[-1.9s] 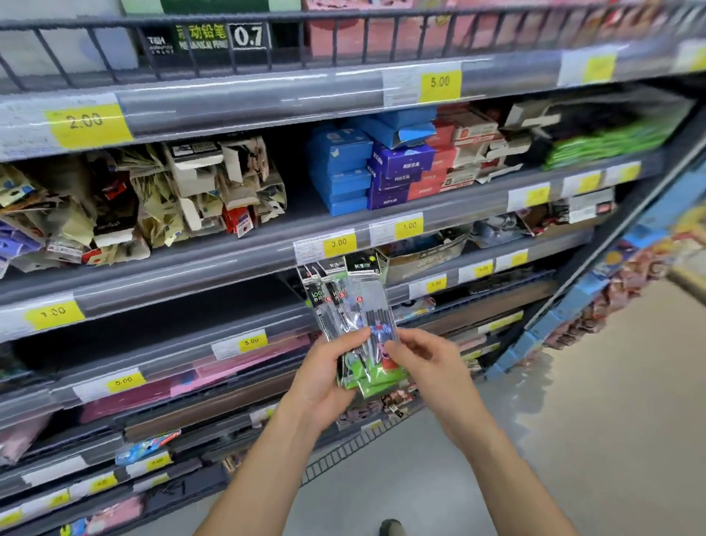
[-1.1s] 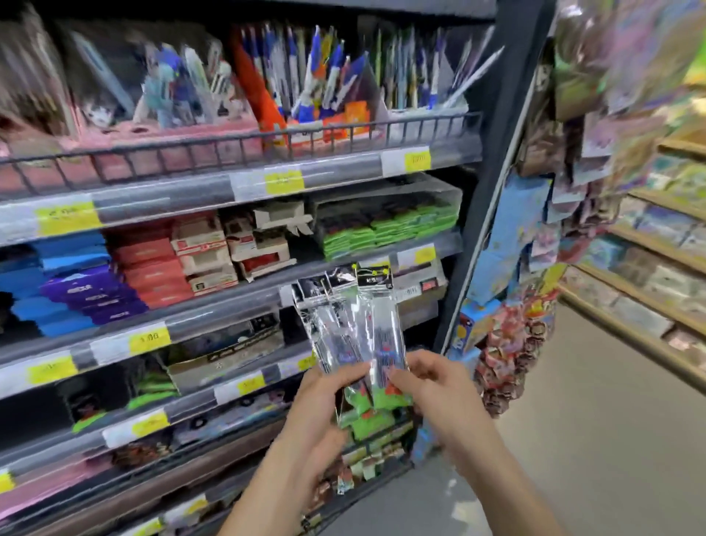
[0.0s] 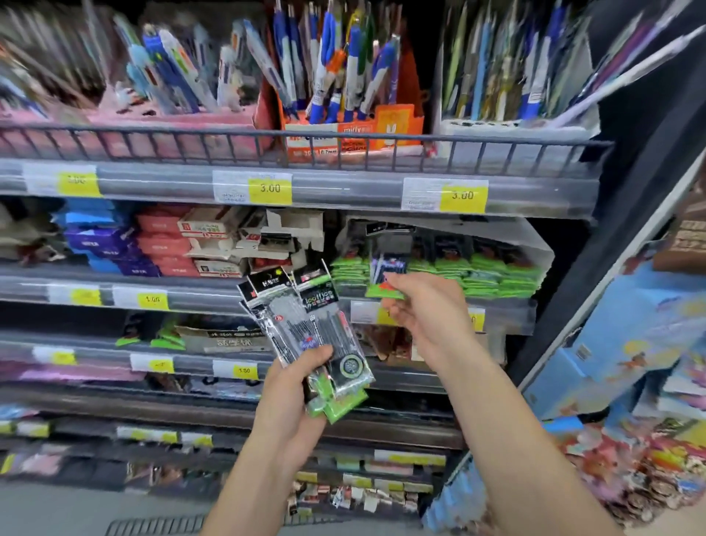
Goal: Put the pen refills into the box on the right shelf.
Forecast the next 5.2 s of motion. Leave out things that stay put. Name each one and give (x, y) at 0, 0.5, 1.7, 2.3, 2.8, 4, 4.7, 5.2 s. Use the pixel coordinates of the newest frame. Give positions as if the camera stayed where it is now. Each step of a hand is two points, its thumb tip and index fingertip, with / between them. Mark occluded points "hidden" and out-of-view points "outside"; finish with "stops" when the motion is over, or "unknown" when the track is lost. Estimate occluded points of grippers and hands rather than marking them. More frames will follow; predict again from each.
bunch of pen refill packs: (312, 337) (294, 327) (302, 329) (304, 336) (313, 336) (315, 326) (327, 330) (321, 327)
cartoon pen refill pack: (388, 263) (357, 244) stops
black-label pen refill pack: (334, 332) (308, 319) (332, 315) (365, 307) (394, 253) (380, 247) stops
black-label pen refill pack: hidden hidden hidden (312, 333) (318, 330) (343, 321) (386, 318) (394, 289)
left hand: (336, 354)/(334, 343) (314, 342)/(314, 329) (315, 338)/(334, 328) (321, 347)/(322, 331) (329, 346)/(333, 331) (339, 335)/(347, 332) (349, 336)/(355, 322) (340, 336)/(343, 322)
right hand: (386, 278)/(391, 279) (378, 227)/(382, 237) (367, 351)/(368, 336) (392, 345)/(389, 341) (399, 260)/(412, 260) (366, 369)/(362, 364) (418, 351)/(417, 333) (433, 302)/(423, 303)

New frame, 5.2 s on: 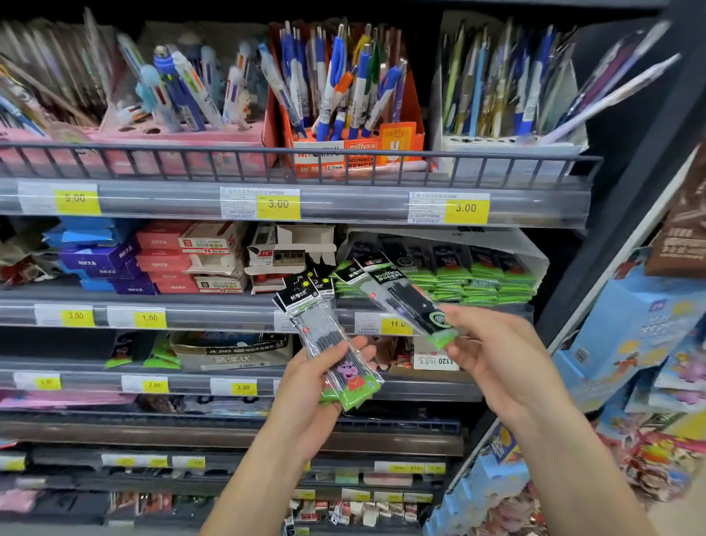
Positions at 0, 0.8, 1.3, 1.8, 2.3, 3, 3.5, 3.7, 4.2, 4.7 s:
bunch of pen refill packs: (329, 340) (336, 349) (333, 348) (342, 349) (323, 347) (338, 356) (360, 360) (378, 364) (424, 362) (417, 361)
black-label pen refill pack: (406, 301) (444, 267) (437, 256) (426, 257) (415, 258) (415, 258) (415, 258) (415, 258) hidden hidden
cartoon pen refill pack: hidden hidden hidden hidden (358, 360) (454, 268) (446, 259) stops
cartoon pen refill pack: hidden hidden hidden hidden hidden hidden hidden hidden (454, 363) (518, 324)
left hand: (349, 349)/(350, 334) (356, 358)/(357, 341) (354, 358)/(355, 344) (356, 349)/(365, 340) (350, 356)/(361, 347) (359, 360)/(368, 352) (355, 347)/(387, 358) (373, 359)/(402, 364) (431, 360)/(454, 364) (436, 357)/(447, 356)
right hand: (442, 312)/(433, 313) (435, 299)/(440, 273) (448, 283)/(438, 271) (426, 276)/(419, 258) (367, 390)/(368, 355) (459, 266)/(478, 266) (464, 275)/(462, 266) (464, 294)/(465, 277) (458, 387)/(464, 367) (517, 347)/(519, 358)

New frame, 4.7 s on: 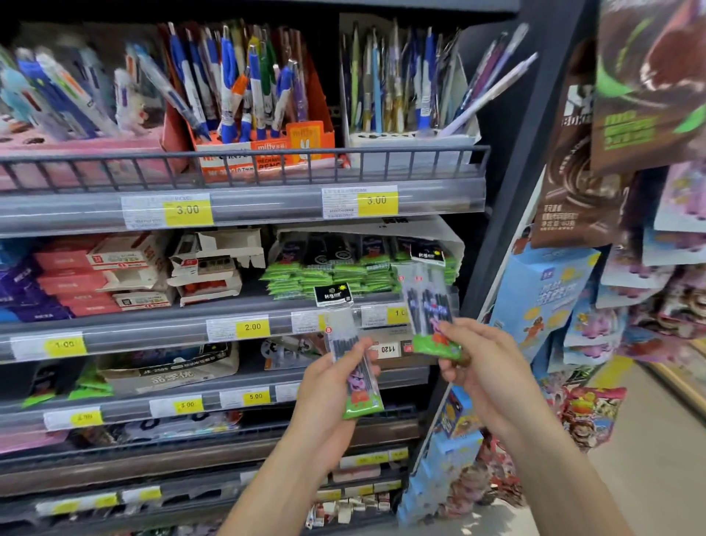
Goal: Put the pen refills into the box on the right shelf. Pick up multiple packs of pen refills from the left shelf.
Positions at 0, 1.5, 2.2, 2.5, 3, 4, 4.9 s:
bunch of pen refill packs: (349, 351) (346, 355) (415, 302) (418, 296) (397, 257) hidden hidden
cartoon pen refill pack: (428, 304) (433, 252) (444, 250) (444, 250) hidden hidden hidden
left hand: (365, 345)/(377, 343) (361, 353)/(373, 350) (415, 281)/(435, 295) (421, 280)/(432, 307) (387, 271)/(378, 259) (278, 324)/(281, 312) (26, 417)/(38, 382)
right hand: (434, 326)/(434, 335) (428, 254)/(433, 257) (442, 324)/(437, 304) (459, 324)/(445, 306) (419, 252)/(411, 251) (369, 307)/(363, 293) (45, 393)/(78, 377)

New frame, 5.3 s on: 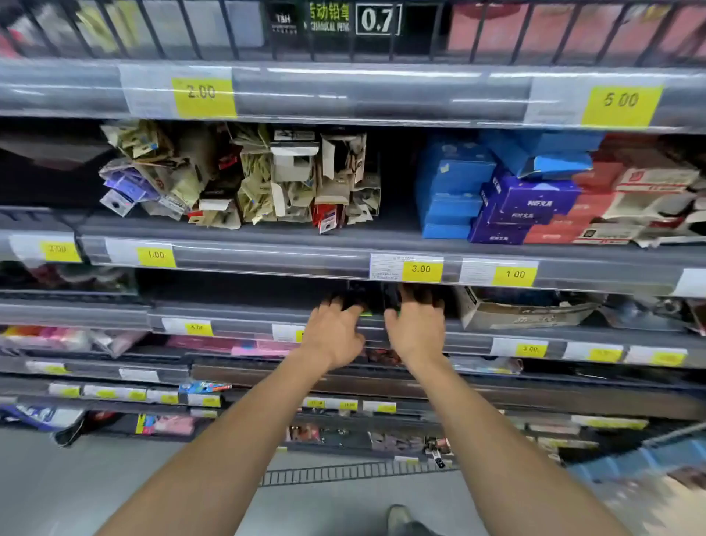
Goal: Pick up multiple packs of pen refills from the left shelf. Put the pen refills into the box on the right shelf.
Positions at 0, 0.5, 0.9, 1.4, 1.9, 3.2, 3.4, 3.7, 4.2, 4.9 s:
bunch of pen refill packs: (373, 301) (351, 304) (335, 305) (334, 323) (481, 415) outside outside outside outside outside
left hand: (358, 333)/(359, 308) (336, 287)/(338, 285) (335, 288)/(330, 294) (342, 335)/(348, 331) (518, 488)/(529, 472) outside outside outside outside outside
right hand: (393, 307)/(400, 310) (349, 309)/(363, 295) (333, 316)/(334, 291) (361, 360)/(350, 349) (525, 499)/(532, 467) outside outside outside outside outside

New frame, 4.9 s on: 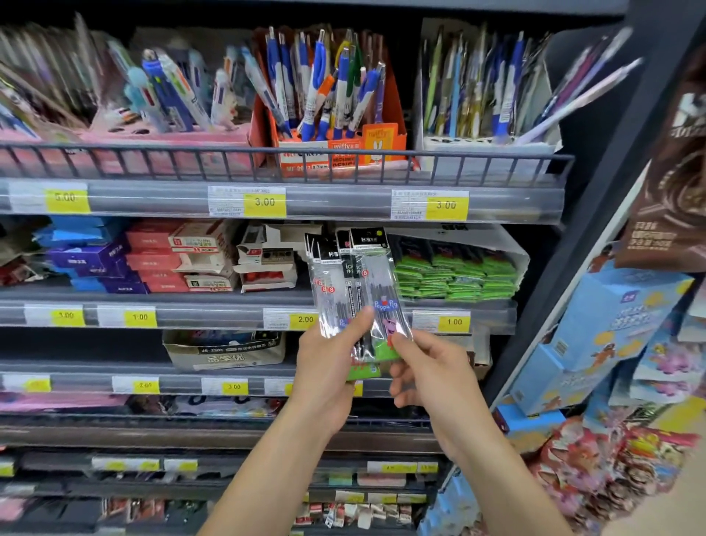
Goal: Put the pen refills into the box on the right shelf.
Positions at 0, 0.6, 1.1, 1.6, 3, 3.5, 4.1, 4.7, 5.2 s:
bunch of pen refill packs: (344, 301) (310, 310) (307, 313) (315, 310) (305, 306) (305, 298) (303, 300) (312, 300) (415, 304)
cartoon pen refill pack: (381, 293) (386, 268) (380, 254) (378, 251) hidden hidden hidden hidden hidden
black-label pen refill pack: hidden (324, 306) (320, 314) (328, 311) (341, 271) (336, 251) (341, 244) (348, 245) hidden
left hand: (373, 313)/(371, 312) (339, 319)/(330, 310) (333, 318)/(328, 314) (326, 317)/(339, 317) (318, 316)/(327, 316) (316, 306)/(325, 301) (315, 310)/(321, 312) (309, 306)/(331, 310) (423, 310)/(443, 315)
right hand: (392, 331)/(382, 349) (394, 291)/(392, 302) (392, 274)/(388, 272) (394, 276)/(392, 270) (345, 287)/(360, 273) (328, 270)/(357, 252) (347, 267)/(336, 247) (365, 274)/(362, 257) (454, 336)/(456, 307)

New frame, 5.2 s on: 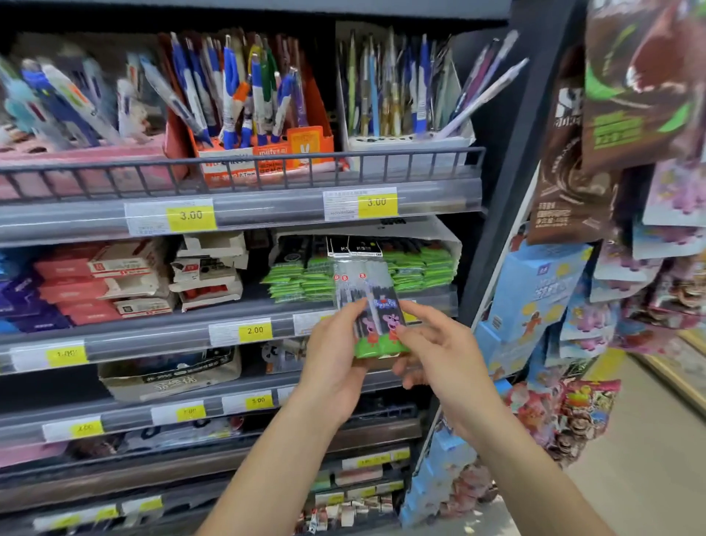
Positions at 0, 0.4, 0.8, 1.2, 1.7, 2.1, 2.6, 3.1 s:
bunch of pen refill packs: (359, 301) (349, 299) (313, 308) (306, 309) (357, 287) (405, 272) (405, 253) (410, 257)
cartoon pen refill pack: (382, 301) (391, 293) (363, 260) (360, 255) hidden hidden hidden hidden
left hand: (366, 305)/(386, 308) (361, 299)/(382, 303) (321, 314)/(349, 311) (323, 325)/(322, 320) (369, 300)/(360, 287) (370, 272)/(363, 262) (340, 263)/(332, 253) (336, 289)/(319, 255)
right hand: (397, 326)/(397, 298) (410, 315)/(411, 290) (374, 267)/(373, 262) (377, 277)/(376, 255) (384, 265)/(376, 249) (425, 286)/(422, 267) (392, 268)/(393, 254) (407, 278)/(407, 254)

